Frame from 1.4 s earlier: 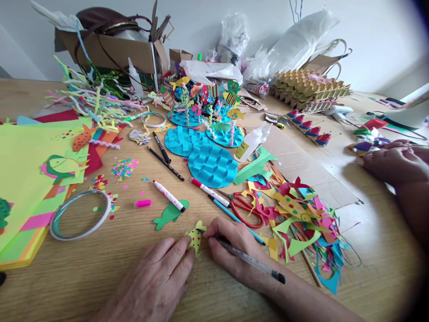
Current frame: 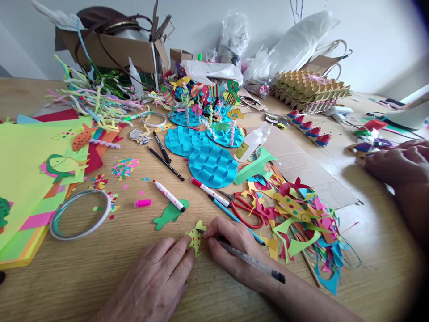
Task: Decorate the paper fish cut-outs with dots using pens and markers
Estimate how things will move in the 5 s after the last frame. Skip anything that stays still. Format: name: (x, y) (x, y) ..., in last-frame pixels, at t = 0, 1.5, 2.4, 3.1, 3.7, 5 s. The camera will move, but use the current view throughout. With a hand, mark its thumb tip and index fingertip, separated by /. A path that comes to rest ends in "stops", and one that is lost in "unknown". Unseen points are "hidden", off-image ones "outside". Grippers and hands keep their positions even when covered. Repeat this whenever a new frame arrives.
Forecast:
yellow-green dotted paper fish: (195, 238) (196, 238) (189, 241) (188, 238) (184, 239) (111, 209)
clear pen with black end: (248, 259) (258, 253) (238, 241) (253, 257) (268, 273) hidden
left hand: (187, 269)/(194, 253) (175, 268)/(196, 254) (166, 257)/(184, 246) (160, 247)/(178, 246) (167, 239)/(180, 225) (102, 211)/(104, 205)
right hand: (214, 240)/(209, 246) (222, 232)/(218, 236) (243, 238)/(230, 242) (215, 234)/(210, 232) (207, 225)/(201, 230) (206, 259)/(207, 267)

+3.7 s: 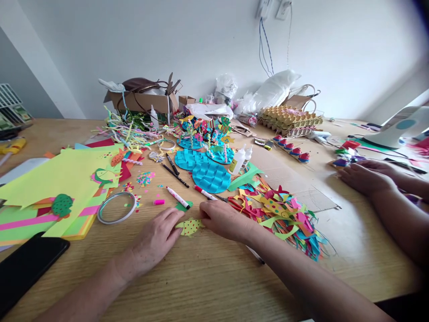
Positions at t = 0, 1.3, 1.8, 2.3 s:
yellow-green dotted paper fish: (190, 227) (137, 207) (51, 201) hidden
left hand: (177, 226)/(186, 217) (135, 202)/(134, 201) (66, 194)/(65, 191) unknown
right hand: (207, 219)/(203, 222) (205, 240)/(206, 242) (204, 242)/(203, 248) (204, 241)/(203, 248)

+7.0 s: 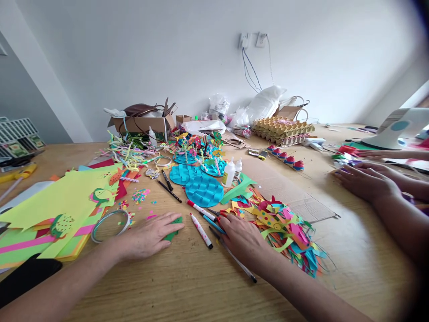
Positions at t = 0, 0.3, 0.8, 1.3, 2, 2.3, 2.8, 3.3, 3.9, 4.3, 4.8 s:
green paper fish: (174, 228) (176, 224) (175, 230) (175, 232) (174, 231) (176, 232) (163, 247) (163, 245) (169, 249) stops
white marker with pink tip: (201, 231) (201, 231) (200, 228) (202, 231) (202, 231) (202, 231) (193, 221) (203, 237) stops
white marker with red tip: (204, 212) (204, 212) (204, 212) (204, 212) (204, 212) (204, 212) (204, 212) (204, 212) (198, 209) (190, 221) (196, 222)
red marker cap: (190, 203) (190, 203) (190, 203) (190, 203) (190, 203) (190, 203) (190, 203) (190, 203) (189, 203) (178, 214) (180, 227)
left hand: (164, 241)/(184, 228) (169, 242)/(184, 228) (166, 227)/(179, 217) (172, 231)/(172, 226) (169, 232)/(175, 224) (177, 231)/(178, 222) (171, 241)/(172, 235) (151, 250)/(173, 231) (170, 242)/(178, 226) (177, 218)/(181, 211) (180, 229)/(175, 239)
right hand: (226, 232)/(222, 230) (226, 233)/(222, 231) (207, 237)/(204, 239) (232, 232)/(229, 231) (232, 244)/(229, 246) (215, 237)/(212, 237) (203, 233)/(194, 225) (218, 210)/(217, 213) (200, 210)/(204, 210) (196, 225)/(196, 225) (182, 232)/(180, 237)

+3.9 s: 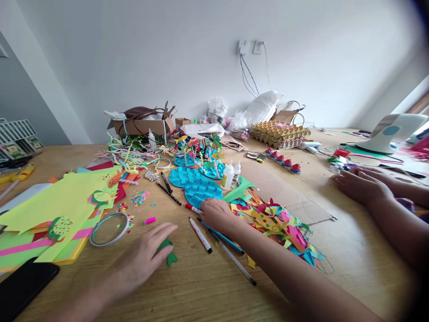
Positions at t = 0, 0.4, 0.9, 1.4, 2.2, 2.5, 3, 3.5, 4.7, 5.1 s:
white marker with red tip: (198, 211) (190, 224) (196, 225) (203, 226) (201, 227) (194, 234) (188, 239) (193, 256) (188, 243) (190, 244)
red marker cap: (188, 206) (177, 216) (180, 230) (155, 216) (166, 231) (168, 228) (175, 235) (179, 253) (180, 240) (181, 241)
left hand: (169, 245)/(178, 229) (177, 221)/(181, 214) (180, 231)/(175, 242) (160, 221)/(155, 230) (176, 236)/(168, 235) (176, 232)/(174, 233) (180, 237)/(180, 242) (183, 254)/(175, 266) (180, 234)/(178, 250) (178, 235)/(183, 234)
right hand: (200, 213)/(203, 213) (195, 228)/(196, 228) (182, 234)/(180, 239) (194, 231)/(189, 226) (194, 231)/(189, 232) (195, 237)/(190, 233) (188, 243)/(186, 240) (188, 262)/(189, 261) (183, 246)/(187, 257) (189, 247)/(193, 259)

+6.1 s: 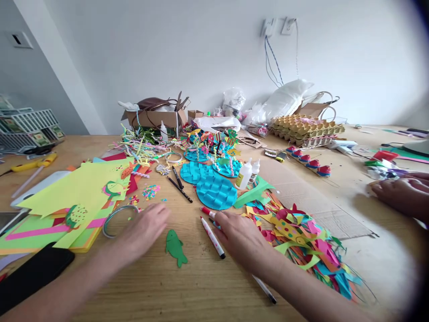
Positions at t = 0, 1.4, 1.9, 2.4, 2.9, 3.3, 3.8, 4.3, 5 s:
white marker with pink tip: (212, 237) (209, 237) (209, 237) (210, 240) (210, 244) (212, 249) (213, 249) (215, 228) (219, 238)
pink marker cap: hidden (180, 220) (183, 227) (184, 232) (185, 234) (193, 242) (200, 240) (208, 219) (208, 219)
white marker with red tip: (213, 216) (220, 221) stops
black pencil: (180, 190) (180, 190) (180, 190) (180, 190) (180, 190) (180, 190) (180, 190) (183, 193) (203, 206)
left hand: (167, 222)/(172, 228) (190, 225)/(186, 225) (194, 230)/(184, 231) (191, 230)/(186, 234) (191, 232)/(184, 241) (198, 244)/(198, 248) (188, 228)/(191, 223) (178, 199)/(179, 191) (188, 206)/(195, 208)
right hand: (216, 225)/(215, 228) (211, 241)/(208, 249) (213, 239)/(207, 245) (213, 243)/(208, 246) (213, 246)/(209, 250) (213, 253)/(208, 257) (216, 253)/(215, 258) (220, 229)/(214, 222) (217, 238)/(211, 228)

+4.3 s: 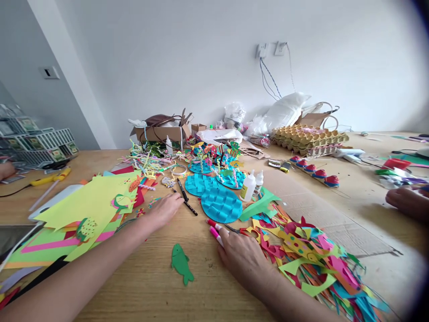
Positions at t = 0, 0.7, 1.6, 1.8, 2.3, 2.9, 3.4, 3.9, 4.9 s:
green paper fish: (181, 263) (181, 263) (181, 263) (179, 270) (177, 265) (181, 259) (183, 261) (188, 266) (187, 250)
black pencil: (188, 205) (207, 219) outside (281, 294) (219, 301) (201, 277) (203, 274) (221, 278) (225, 268)
left hand: (183, 211)/(184, 203) (193, 218)/(200, 221) (194, 283)/(194, 288) (174, 263)/(185, 253) (159, 261)/(177, 256) (166, 269)/(182, 264) (166, 260)/(183, 255) (176, 277)/(190, 276) (176, 288)/(193, 278)
right hand: (225, 243)/(219, 236) (223, 252)/(217, 241) (240, 288)/(233, 299) (245, 269)/(236, 272) (205, 279)/(194, 282) (201, 268)/(193, 263) (201, 260)/(194, 263) (203, 255)/(206, 263) (203, 261)/(196, 264)

